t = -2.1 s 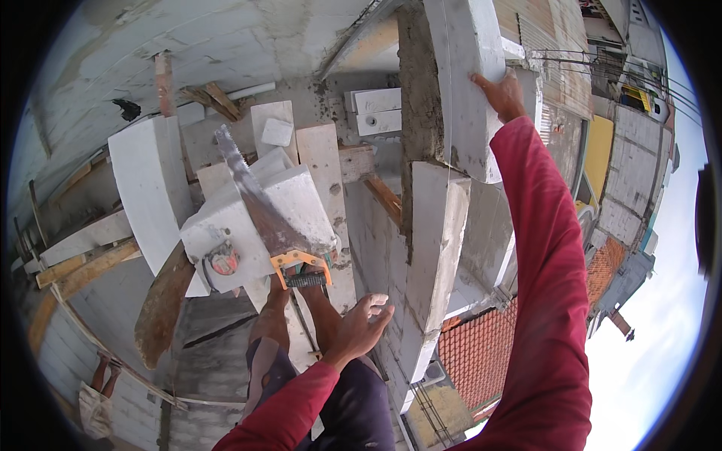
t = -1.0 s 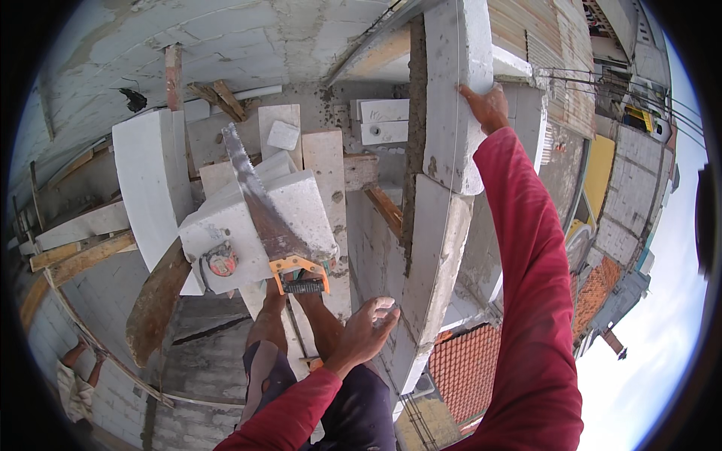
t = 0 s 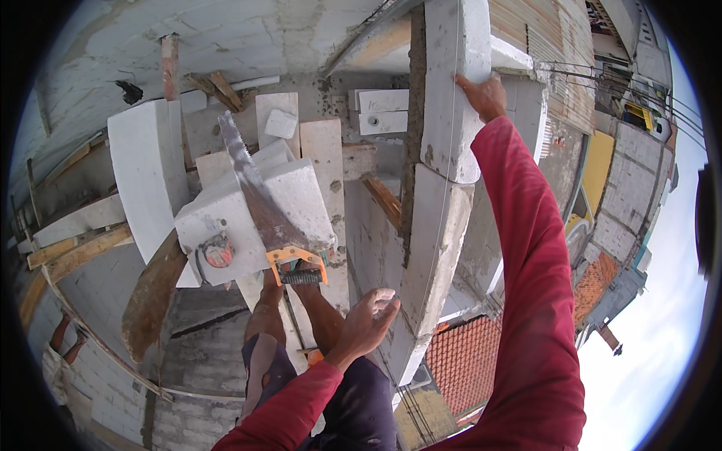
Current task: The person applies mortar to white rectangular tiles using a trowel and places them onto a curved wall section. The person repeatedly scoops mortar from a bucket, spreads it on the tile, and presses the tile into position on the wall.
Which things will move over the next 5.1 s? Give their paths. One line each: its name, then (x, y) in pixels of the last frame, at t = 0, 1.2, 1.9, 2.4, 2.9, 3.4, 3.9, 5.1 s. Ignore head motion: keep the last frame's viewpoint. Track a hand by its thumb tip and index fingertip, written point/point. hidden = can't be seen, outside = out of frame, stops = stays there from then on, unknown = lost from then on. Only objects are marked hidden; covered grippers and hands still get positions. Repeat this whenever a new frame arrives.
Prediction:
white rectangular concrete block: (456, 79) (457, 77) (453, 76) (453, 80) (458, 81) (468, 81) (499, 106) (341, 371)
right hand: (453, 76)/(489, 81) (454, 75)/(489, 81) (453, 78)/(484, 79) (454, 79)/(486, 81) (460, 77)/(492, 79) (468, 79)/(499, 78) (507, 119)/(532, 108) (316, 381)/(338, 372)

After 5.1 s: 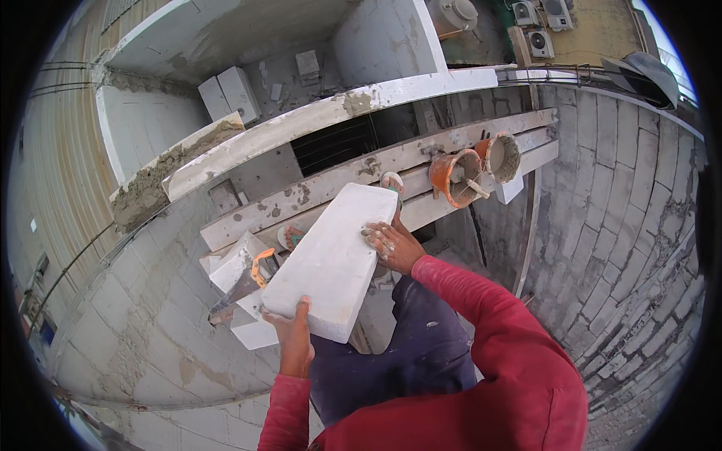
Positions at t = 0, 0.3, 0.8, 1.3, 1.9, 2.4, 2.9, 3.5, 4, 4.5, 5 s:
white rectangular concrete block: (333, 259) (365, 232) (381, 232) (386, 234) (388, 231) (364, 242) (354, 261) (346, 267) (348, 271) (341, 264) (343, 262)
mortar trowel: (465, 179) (465, 179) (454, 181) (459, 195) (458, 189) (473, 212) (206, 238) (190, 201) (165, 196) (170, 191) (171, 191)
left hand: (305, 300)/(271, 297) (368, 274)/(319, 261) (392, 288)/(356, 272) (401, 294)/(370, 276) (398, 287)/(375, 265) (386, 287)/(352, 272) (398, 295)/(369, 281) (388, 294)/(357, 282) stops
right hand: (379, 257)/(367, 237) (432, 216)/(437, 205) (464, 197)/(468, 188) (458, 209)/(461, 199) (467, 212)/(466, 210) (496, 240)/(496, 227) (238, 240)/(236, 227) (206, 216)/(214, 208) (171, 213)/(179, 206) (175, 210)/(174, 194) (176, 209)/(175, 194)

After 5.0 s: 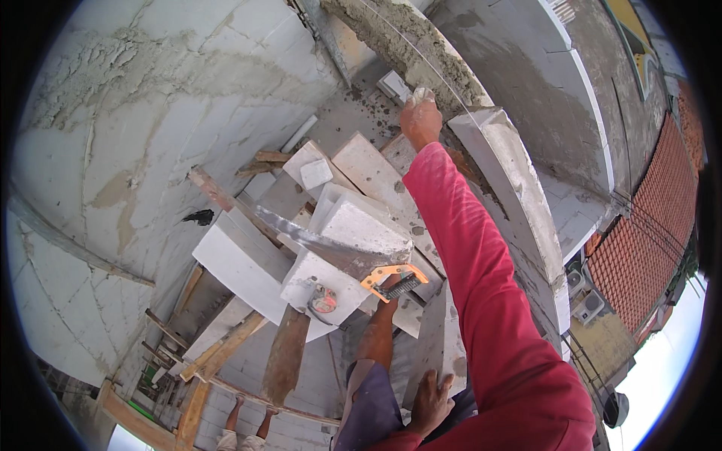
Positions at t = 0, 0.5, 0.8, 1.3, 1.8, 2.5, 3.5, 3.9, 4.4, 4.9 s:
white rectangular concrete block: (439, 347) (429, 365) (432, 367) (448, 355) (466, 349) (507, 353) (496, 346) (498, 346) (488, 341) (487, 343)
mortar trowel: (422, 83) (436, 111) (433, 118) (433, 174) (523, 309) (493, 368) (494, 368) (477, 374) (457, 319) (463, 320)
left hand: (448, 397)/(449, 374) (452, 400)/(446, 377) (449, 398)/(443, 382) (442, 395)/(441, 374) (443, 397)/(446, 375) (486, 386)/(516, 366) (481, 386)/(509, 357) (484, 382)/(512, 351) (470, 380)/(501, 347) (465, 381)/(498, 351)
right hand: (407, 99)/(423, 93) (411, 130)/(428, 128) (406, 133)/(421, 134) (416, 217)/(418, 210) (495, 355)/(516, 344) (485, 380)/(482, 381) (485, 378)/(479, 375) (467, 389)/(462, 383) (436, 342)/(443, 339) (438, 346)/(443, 342)

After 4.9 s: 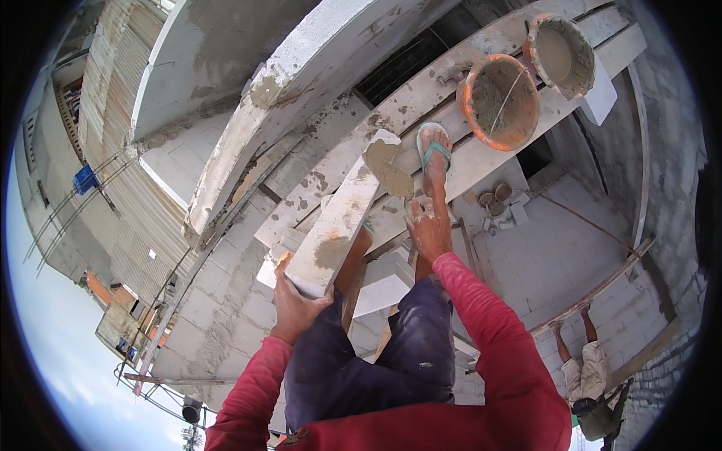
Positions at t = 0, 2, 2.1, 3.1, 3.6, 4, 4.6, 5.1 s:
white rectangular concrete block: (344, 214) (342, 220) (340, 222) (352, 215) (350, 215) (344, 221) (338, 229) (345, 221)
mortar trowel: (391, 173) (398, 171) (383, 190) (557, 75) (539, 132) (390, 236) (357, 248) (365, 279)
right hand: (409, 221)/(415, 205) (425, 211)/(431, 197) (413, 235)/(417, 219) (566, 84)/(575, 90) (561, 173)/(561, 165) (415, 271)/(418, 257) (389, 301)/(391, 283) (404, 320)/(401, 302)

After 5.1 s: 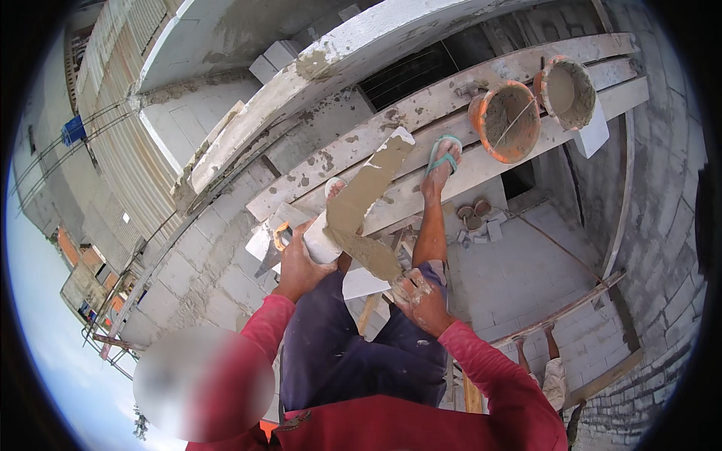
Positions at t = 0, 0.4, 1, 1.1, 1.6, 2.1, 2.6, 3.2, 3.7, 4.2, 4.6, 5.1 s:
white rectangular concrete block: (359, 196) (356, 191) (355, 199) (352, 202) (349, 205) (346, 205) (348, 203) (350, 200) (341, 206) stops
mortar trowel: (368, 254) (569, 131) (569, 116) (556, 135) (385, 225) (361, 230) (353, 249) (570, 138) (556, 99) (448, 187) (404, 202) (347, 266)
left hand: (336, 260)/(309, 220) (328, 264)/(301, 230) (324, 278)/(296, 241) (321, 280)/(296, 242) (317, 278)/(294, 239) (318, 274)/(294, 235) (324, 270)/(300, 231) (316, 274)/(291, 239) (307, 280)/(283, 247) (316, 274)/(289, 238) (318, 275)/(294, 237) (324, 268)/(300, 233)
right hand: (400, 296)/(400, 278) (570, 162)/(576, 160) (577, 146)/(575, 147) (567, 168)/(566, 167) (413, 253)/(415, 238) (378, 270)/(384, 257) (368, 297)/(376, 284) (570, 168)/(575, 168) (571, 121)/(568, 129) (462, 229)/(468, 215) (410, 248)/(418, 234) (358, 311)/(365, 298)

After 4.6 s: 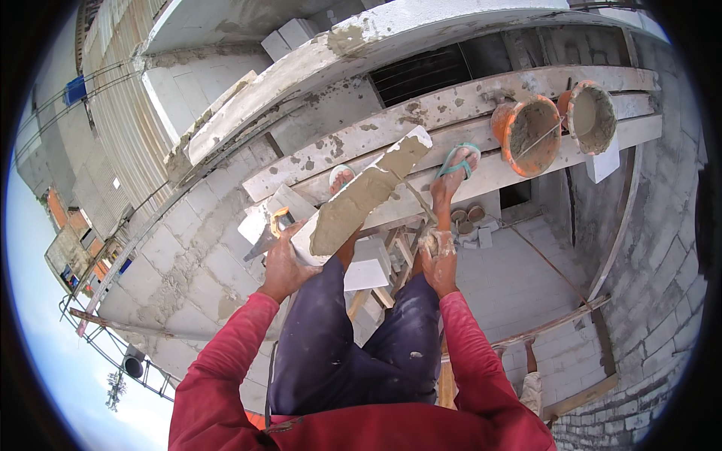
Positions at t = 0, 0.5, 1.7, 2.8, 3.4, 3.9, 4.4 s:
white rectangular concrete block: (361, 196) (362, 194) (352, 177) (358, 189) (353, 194) (351, 195) (357, 206)
mortar trowel: (420, 201) (354, 262) (432, 206) (536, 163) (431, 172) (442, 159) (437, 137)
left hand: (321, 267)/(300, 223) (329, 261)/(307, 220) (315, 251)/(278, 215) (315, 264)/(290, 229) (312, 263)/(285, 230) (314, 263)/(288, 224) (319, 266)/(297, 232)
right hand: (420, 249)/(429, 236) (359, 311)/(369, 298) (418, 228)/(431, 220) (546, 206)/(541, 202) (424, 216)/(435, 205) (442, 207)/(452, 194) (447, 163)/(458, 157)

